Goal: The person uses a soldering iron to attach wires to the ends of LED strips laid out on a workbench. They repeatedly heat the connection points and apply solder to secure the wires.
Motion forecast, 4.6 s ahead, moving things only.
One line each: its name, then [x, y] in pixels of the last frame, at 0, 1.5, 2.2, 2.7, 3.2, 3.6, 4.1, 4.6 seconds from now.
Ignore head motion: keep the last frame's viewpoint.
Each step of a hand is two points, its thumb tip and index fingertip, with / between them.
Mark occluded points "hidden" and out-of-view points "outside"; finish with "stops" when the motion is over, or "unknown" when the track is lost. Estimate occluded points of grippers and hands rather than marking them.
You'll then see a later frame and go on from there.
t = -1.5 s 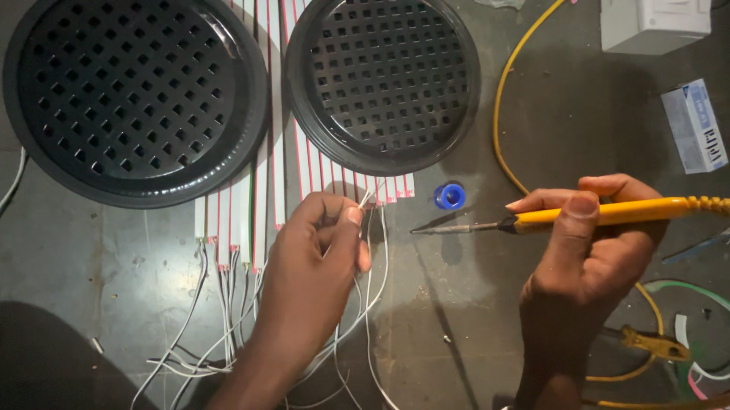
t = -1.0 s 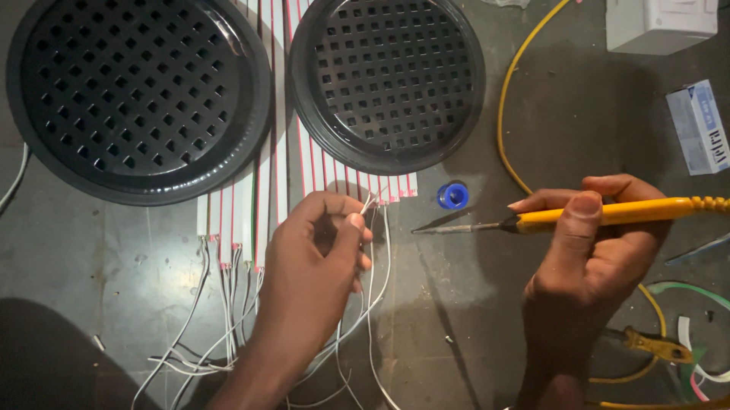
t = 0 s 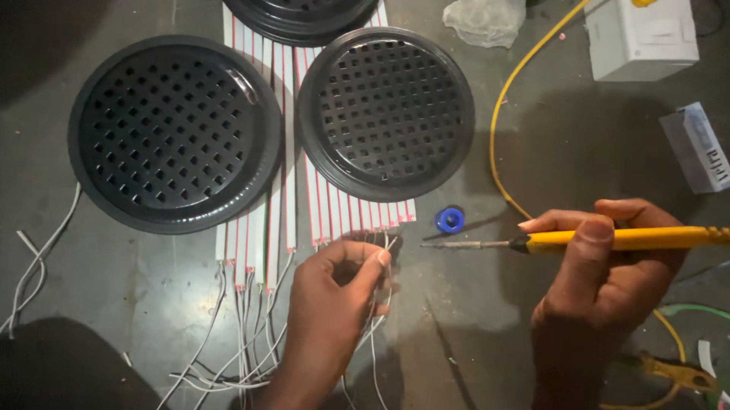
yellow soldering iron: [557, 240] [512, 240] [499, 237] [498, 239] [497, 238] [514, 240] [517, 239] [507, 241]
right hand: [595, 220]/[610, 217] [541, 233]/[569, 220] [525, 227]/[547, 218] [526, 229]/[554, 223] [524, 234]/[549, 223] [546, 241]/[566, 228] [550, 243]/[572, 228] [536, 231]/[561, 224]

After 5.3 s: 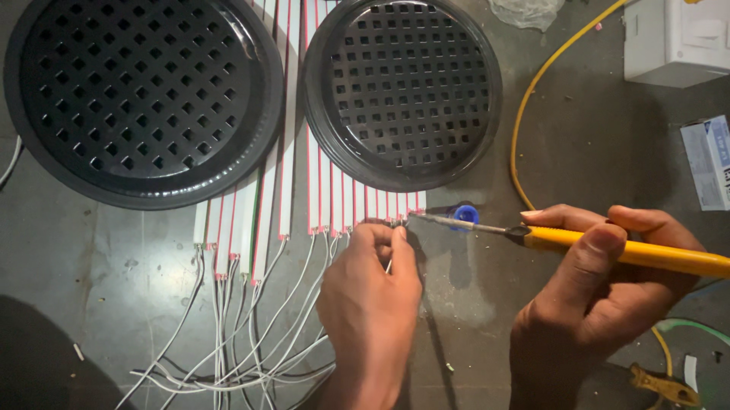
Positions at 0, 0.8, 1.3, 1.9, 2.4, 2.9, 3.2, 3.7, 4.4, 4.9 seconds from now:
yellow soldering iron: [554, 239] [563, 240] [565, 241] [575, 248] [590, 246] [539, 236] [536, 236] [528, 236] [536, 237] [537, 239]
white two-core wire: [396, 227] [393, 255] [393, 251] [396, 257] [395, 257] [392, 247] [394, 246] [394, 249] stops
right hand: [598, 239]/[618, 232] [610, 248]/[627, 236] [615, 242]/[633, 231] [622, 224]/[635, 225] [642, 237]/[656, 233] [582, 234]/[596, 227] [576, 242]/[591, 230] [565, 236]/[587, 224] [578, 250]/[596, 234] [582, 248]/[602, 233]

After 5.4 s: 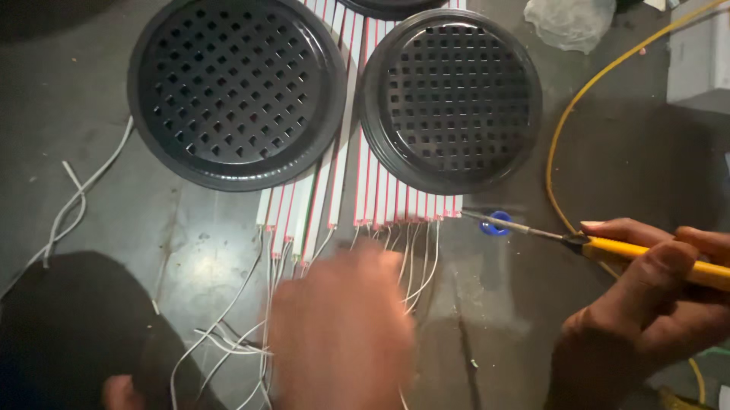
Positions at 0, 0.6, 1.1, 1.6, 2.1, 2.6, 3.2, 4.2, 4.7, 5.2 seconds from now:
yellow soldering iron: [614, 249] [634, 259] [643, 255] [666, 254] [668, 262] [646, 260] [636, 258] [687, 267] [686, 262] [649, 260]
white two-core wire: [89, 184] [113, 138] [264, 177] [463, 228] [449, 225] [426, 206] [426, 207] [471, 241] [469, 238] [466, 234]
left hand: [382, 262]/[375, 266] [139, 142]/[126, 121] [167, 93]/[165, 90] [445, 239]/[446, 244] [434, 235]/[435, 241] [409, 212]/[407, 232] [411, 211]/[412, 227] [461, 249]/[462, 250] [464, 246]/[461, 259] [462, 240]/[463, 253]
right hand: [663, 266]/[670, 249] [690, 270]/[707, 258] [694, 268]/[711, 255] [724, 268]/outside outside [696, 242]/[697, 245] [682, 240]/[687, 243] outside outside [712, 258]/[729, 255]

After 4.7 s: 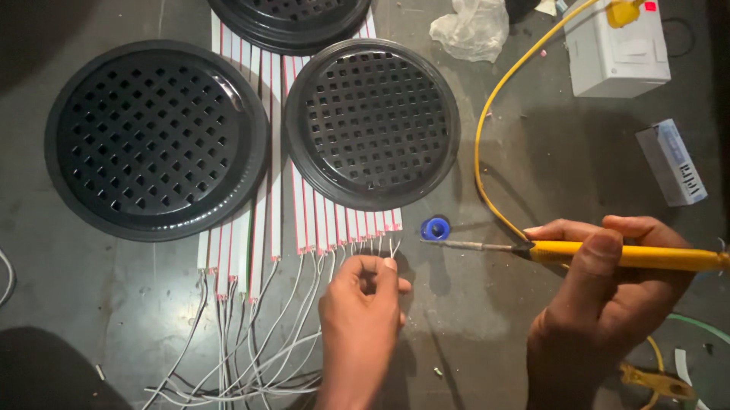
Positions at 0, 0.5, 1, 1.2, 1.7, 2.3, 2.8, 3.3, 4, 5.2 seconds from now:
yellow soldering iron: [559, 252] [530, 254] [495, 247] [488, 246] [484, 247] [471, 247] [479, 247] [487, 248] [496, 251] [468, 223]
left hand: [391, 263]/[393, 276] [388, 258]/[394, 270] [386, 256]/[391, 269] [386, 256]/[391, 272] [379, 254]/[392, 268] [381, 256]/[394, 270] [381, 255]/[394, 270] [380, 254]/[391, 269] [379, 256]/[394, 270] [380, 254]/[391, 260]
right hand: [604, 238]/[618, 236] [571, 247]/[590, 239] [520, 241]/[544, 236] [513, 240]/[542, 233] [506, 239]/[534, 234] [490, 232]/[513, 231] [503, 243]/[527, 234] [512, 244]/[533, 234] [526, 250]/[547, 240] [428, 272]/[394, 232]

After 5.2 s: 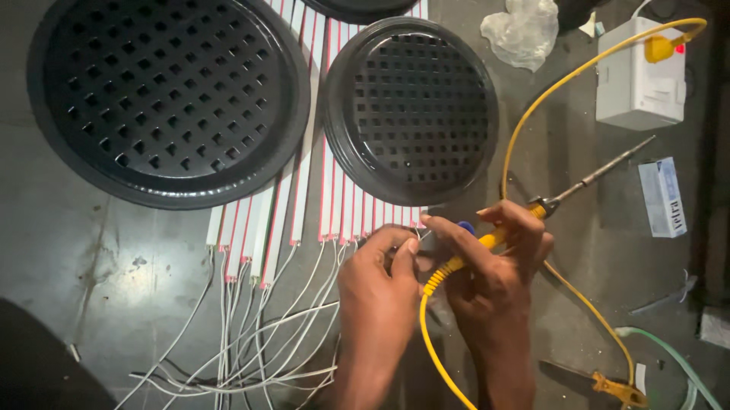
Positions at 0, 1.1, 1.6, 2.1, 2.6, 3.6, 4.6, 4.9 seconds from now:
yellow soldering iron: [516, 224] [520, 226] [585, 253] [668, 285] [671, 273] [674, 321] [577, 291] [582, 288]
white two-core wire: [417, 237] [421, 240] [417, 241] [406, 265] [406, 254] [406, 251] [411, 233] [411, 231]
left hand: [413, 242]/[419, 249] [413, 245]/[421, 247] [415, 250]/[417, 254] [414, 247]/[407, 249] [415, 246]/[403, 251] [411, 239]/[402, 241] [416, 240]/[411, 252] [416, 235]/[409, 247]
right hand: [458, 267]/[436, 221] [451, 255]/[444, 230] [523, 246]/[544, 213] [649, 291]/[646, 250] [672, 308]/[667, 262] outside/[719, 285] [698, 292]/[616, 284] [704, 296]/[622, 286]

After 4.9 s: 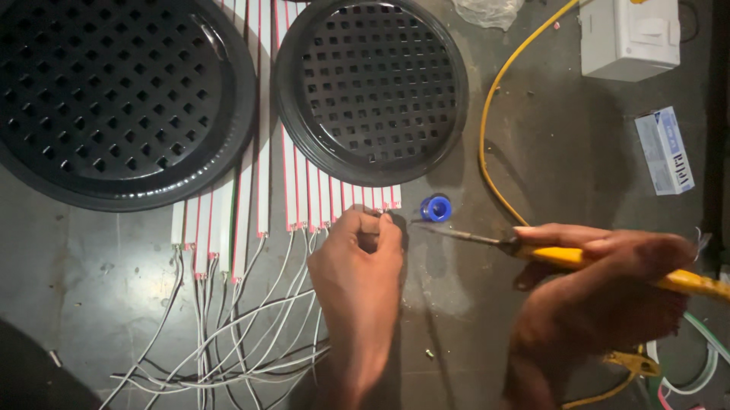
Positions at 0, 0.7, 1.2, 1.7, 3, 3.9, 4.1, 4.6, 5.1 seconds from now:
yellow soldering iron: [547, 255] [539, 245] [526, 237] [516, 234] [514, 235] [521, 237] stops
right hand: [661, 250]/[593, 249] [634, 245]/[599, 237] [619, 235]/[589, 228] [612, 212]/[578, 217] [601, 231]/[574, 223] [608, 236]/[584, 225] [608, 238]/[587, 230] [621, 228]/[594, 220] [614, 228]/[590, 222]

